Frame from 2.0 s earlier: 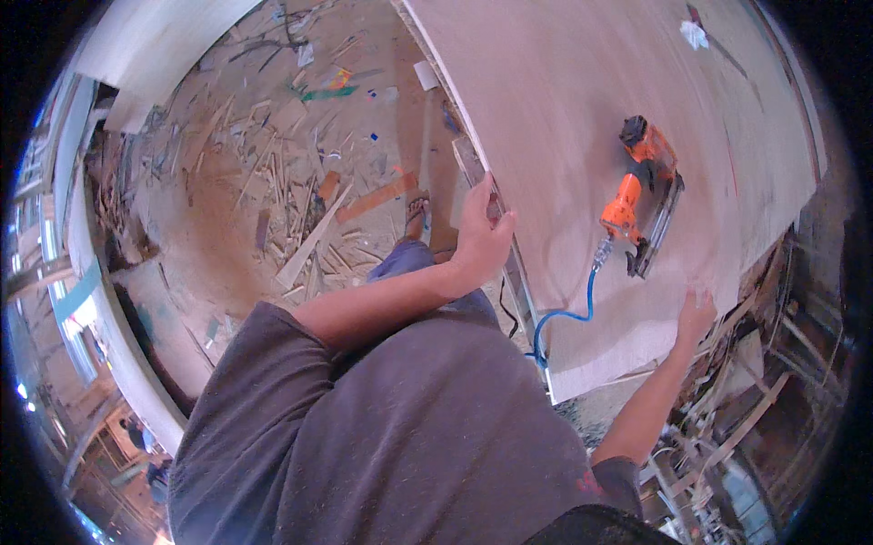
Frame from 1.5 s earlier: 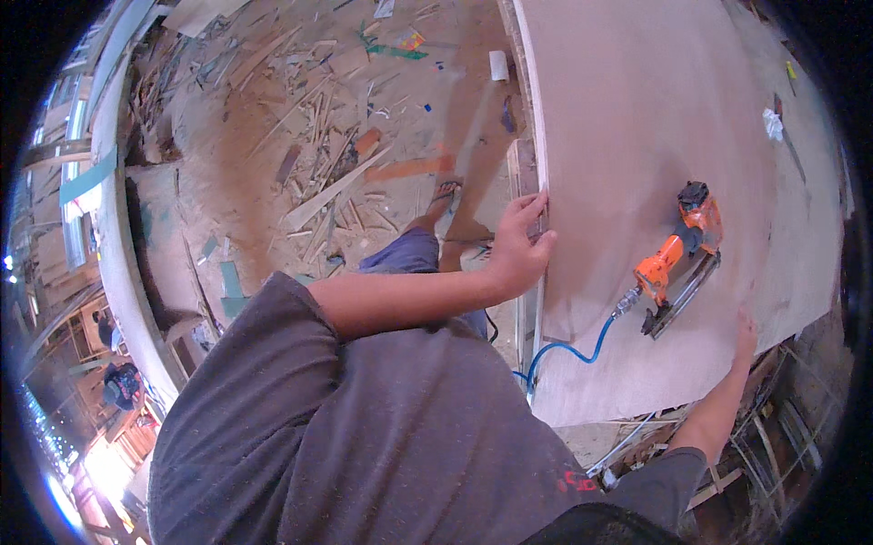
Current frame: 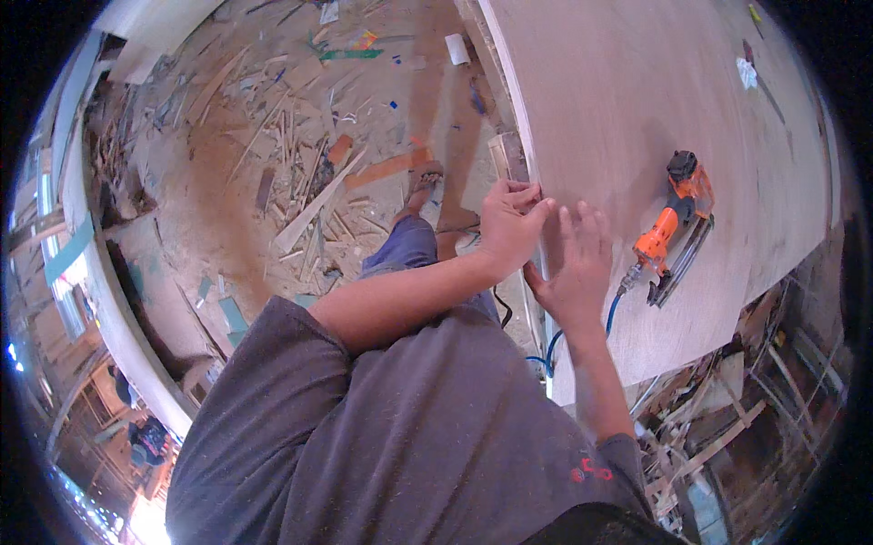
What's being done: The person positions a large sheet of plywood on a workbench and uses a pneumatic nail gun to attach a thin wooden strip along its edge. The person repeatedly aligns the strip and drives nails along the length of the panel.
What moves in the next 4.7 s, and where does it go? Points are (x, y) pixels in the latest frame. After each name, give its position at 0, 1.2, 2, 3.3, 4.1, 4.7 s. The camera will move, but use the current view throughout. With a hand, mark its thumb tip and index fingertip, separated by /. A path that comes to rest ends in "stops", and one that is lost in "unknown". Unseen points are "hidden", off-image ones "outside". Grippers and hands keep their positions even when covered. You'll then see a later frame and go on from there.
orange pneumatic nail gun: (677, 222) (682, 209) (519, 305) (524, 203) (533, 185) (531, 171)
large pinkish plywood sheet: (621, 136) (560, 114) stops
left hand: (548, 202)/(540, 187) (517, 138)/(545, 145) (556, 79)/(585, 85) (513, 124)/(545, 134) (509, 130)/(546, 137) (483, 45)/(552, 39)
right hand: (548, 245)/(571, 209) (649, 210)/(675, 223) (486, 287)/(507, 307) (489, 189)/(515, 214) (500, 177)/(521, 200) (503, 166)/(526, 188)

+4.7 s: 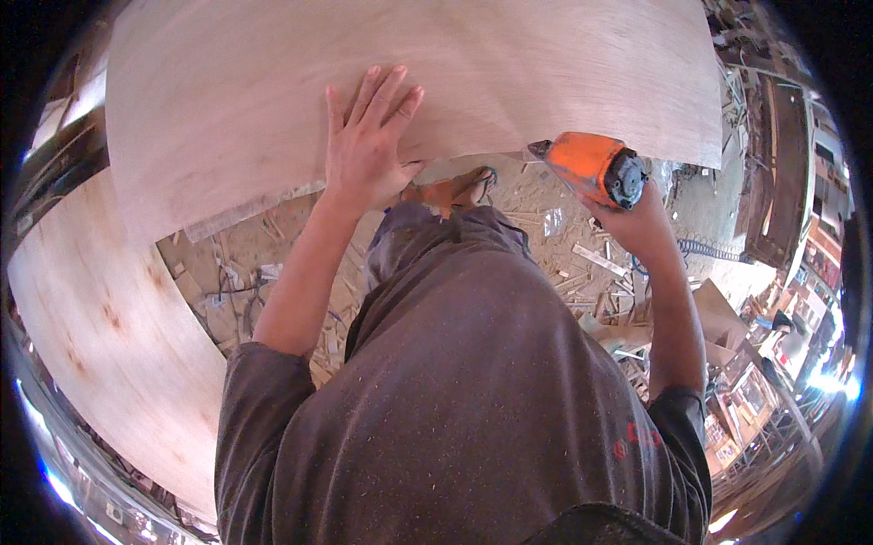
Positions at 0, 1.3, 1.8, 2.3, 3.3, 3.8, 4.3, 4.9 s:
orange pneumatic nail gun: (592, 172) (668, 41) (678, 52) stops
thin wooden strip: hidden hidden hidden hidden (525, 138) (566, 145) (568, 143) (469, 154)
left hand: (418, 161)/(421, 93) (610, 156)/(624, 137) (622, 156)/(632, 133) (650, 159)/(659, 142) (649, 165)/(660, 141) (550, 146)/(558, 119) (555, 146)/(563, 125) (553, 152)/(558, 129)
right hand: (583, 193)/(594, 171) (665, 52)/(670, 21) (712, 123)/(711, 126) (691, 117)/(685, 121) (693, 116)/(689, 118) (627, 158)/(629, 131) (601, 143)/(597, 127) (602, 146)/(597, 129)

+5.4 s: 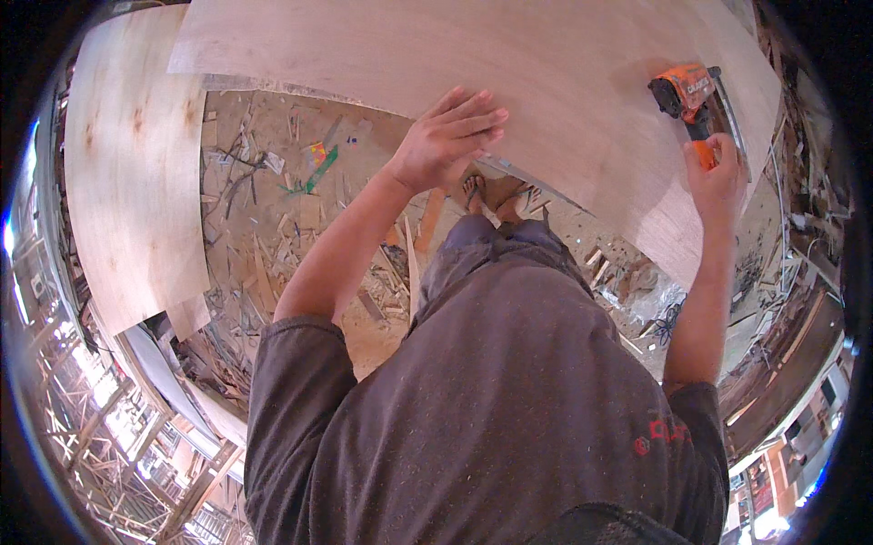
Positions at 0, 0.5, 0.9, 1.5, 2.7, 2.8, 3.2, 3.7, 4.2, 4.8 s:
orange pneumatic nail gun: (698, 114) (732, 178) (549, 264) (539, 245) (569, 204) (571, 204) (564, 187) (558, 183) (659, 219) (699, 105)
thin wooden strip: (494, 159) hidden hidden hidden hidden hidden hidden hidden (435, 123) hidden
left hand: (477, 149)/(500, 135) (485, 148)/(504, 139) (493, 149)/(514, 139) (495, 155)/(515, 141) (502, 158)/(517, 145) (503, 158)/(516, 146) (464, 141)/(480, 104) (411, 117)/(418, 68) (411, 113)/(416, 64) (590, 219)/(611, 195)
right hand: (690, 145)/(707, 139) (708, 198)/(739, 178) (550, 297)/(570, 246) (534, 275)/(559, 239) (547, 231)/(576, 216) (550, 234)/(581, 220) (540, 214)/(566, 201) (537, 215)/(566, 201) (646, 262)/(663, 240) (696, 109)/(704, 72)

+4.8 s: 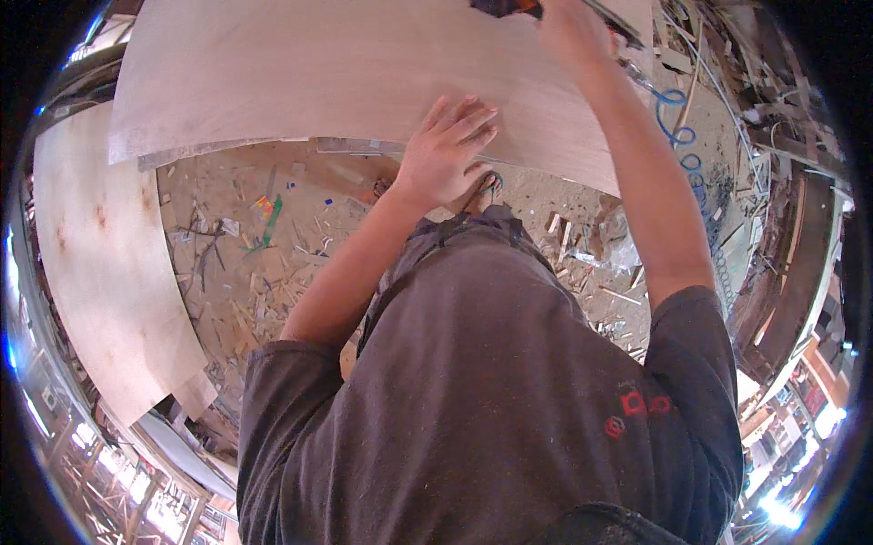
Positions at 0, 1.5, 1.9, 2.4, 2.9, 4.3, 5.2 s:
orange pneumatic nail gun: (546, 8) (546, 22) (546, 22) (546, 22) (546, 22) (546, 22) (650, 73)
left hand: (484, 167)/(493, 133) (572, 185)/(589, 171) (576, 180)/(590, 169) (565, 190)/(591, 172) (451, 155)/(471, 135) (437, 152)/(455, 128) (456, 149)/(471, 125)
right hand: (546, 14)/outside (610, 163)/(621, 186) (611, 162)/(628, 188) (624, 173)/(629, 185) (631, 171)/(643, 191) (632, 177)/(642, 187) (641, 96)/(661, 64)

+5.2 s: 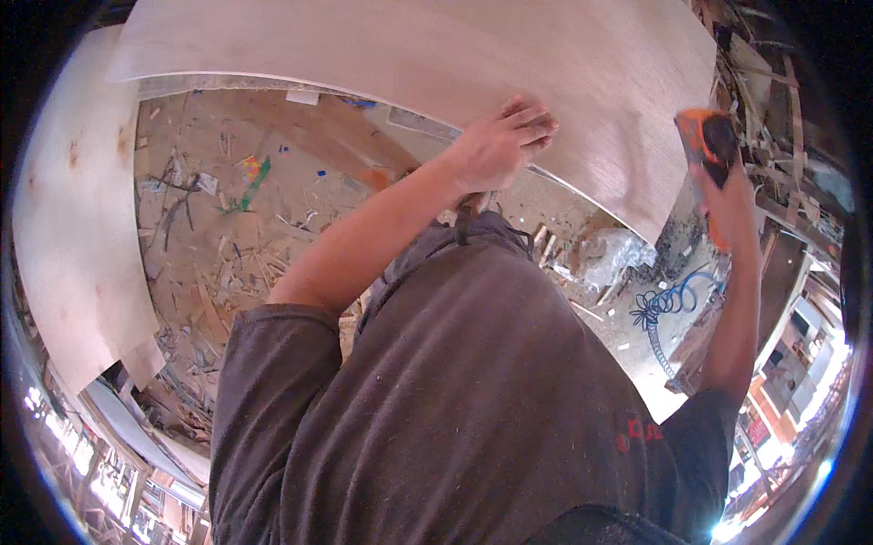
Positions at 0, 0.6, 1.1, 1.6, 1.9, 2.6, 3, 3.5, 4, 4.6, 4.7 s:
orange pneumatic nail gun: (711, 157) (600, 193) (595, 186) (584, 177) (574, 164) (568, 166) (568, 166) (561, 152) (564, 149) (640, 60) (620, 49)
thin wooden strip: (416, 113) (420, 115) (413, 109) (431, 118) (447, 117) (449, 117) (451, 118) (454, 117) (441, 113) hidden hidden
left hand: (527, 159)/(547, 142) (532, 158)/(551, 142) (521, 158)/(547, 142) (420, 113)/(435, 87) (422, 110)/(438, 85) (426, 114)/(439, 87) (425, 115)/(441, 87) (428, 112)/(443, 85) (423, 113)/(440, 82) (570, 41)/(595, 77) (558, 34)/(582, 68)
right hand: (695, 169)/(715, 147) (580, 216)/(604, 198) (586, 207)/(598, 191) (574, 199)/(590, 180) (555, 186)/(582, 164) (556, 185)/(575, 165) (556, 186)/(575, 166) (548, 173)/(571, 152) (553, 172)/(571, 159) (650, 63)/(676, 54) (652, 98)/(680, 81)

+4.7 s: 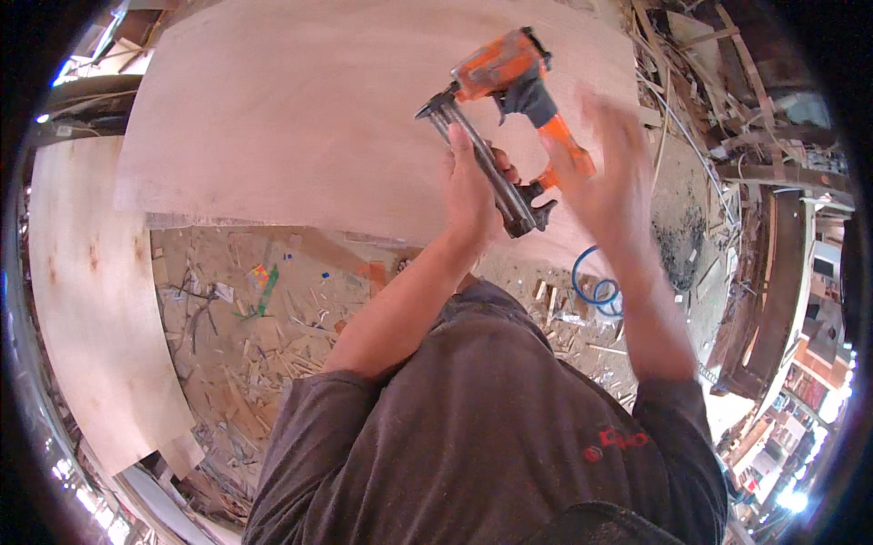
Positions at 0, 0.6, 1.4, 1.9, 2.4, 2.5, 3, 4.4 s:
orange pneumatic nail gun: (507, 116) (510, 108) (511, 115) (523, 126) (523, 126) (523, 126) hidden hidden
thin wooden strip: hidden hidden hidden (382, 221) (426, 189) (426, 189) (426, 189) hidden
left hand: (452, 126)/(486, 147) (463, 128)/(489, 140) (485, 134)/(493, 154) (489, 269)/(483, 271) (483, 298)/(478, 297) (476, 289)/(474, 286) (549, 334)/(544, 325) (694, 359)/(692, 355)
right hand: (542, 156)/(569, 122) (531, 191)/(548, 196) (537, 199)/(543, 183) (539, 279)/(548, 274) (460, 407)/(458, 409) (462, 413)/(459, 415) (541, 445)/(538, 444) (685, 461)/(682, 461)

